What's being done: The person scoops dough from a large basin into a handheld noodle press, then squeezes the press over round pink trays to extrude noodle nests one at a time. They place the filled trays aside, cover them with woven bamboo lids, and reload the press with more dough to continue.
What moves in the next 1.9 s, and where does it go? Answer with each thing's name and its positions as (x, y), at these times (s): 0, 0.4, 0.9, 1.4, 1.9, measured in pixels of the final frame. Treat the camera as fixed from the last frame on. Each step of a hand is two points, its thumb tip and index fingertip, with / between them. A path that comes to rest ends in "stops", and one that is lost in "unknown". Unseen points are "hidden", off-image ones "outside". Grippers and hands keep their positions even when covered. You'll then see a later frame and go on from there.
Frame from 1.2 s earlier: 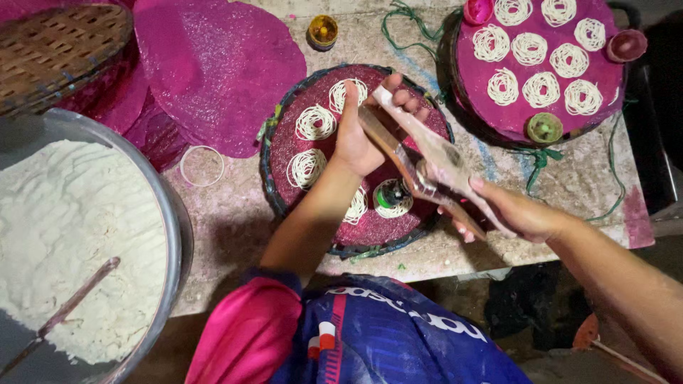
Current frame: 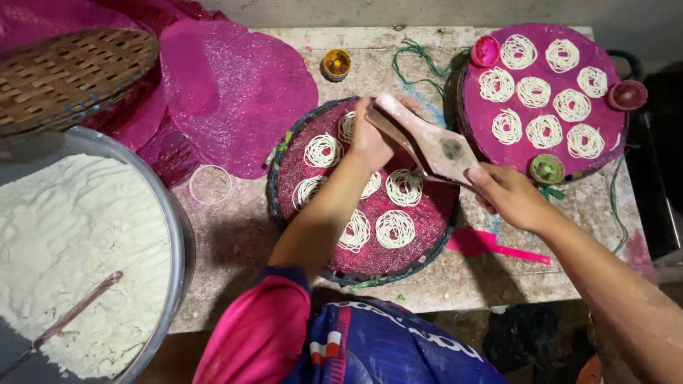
wooden handheld noodle press: (438, 149) (453, 142) (425, 120) (421, 105) (429, 101)
left hand: (369, 98)/(398, 109) (393, 142)/(394, 138) (344, 55)/(366, 81) (342, 50)/(365, 74) (359, 50)/(385, 58)
right hand: (472, 170)/(479, 196) (481, 168)/(483, 188) (457, 139)/(458, 160) (449, 123)/(453, 131) (462, 120)/(467, 132)

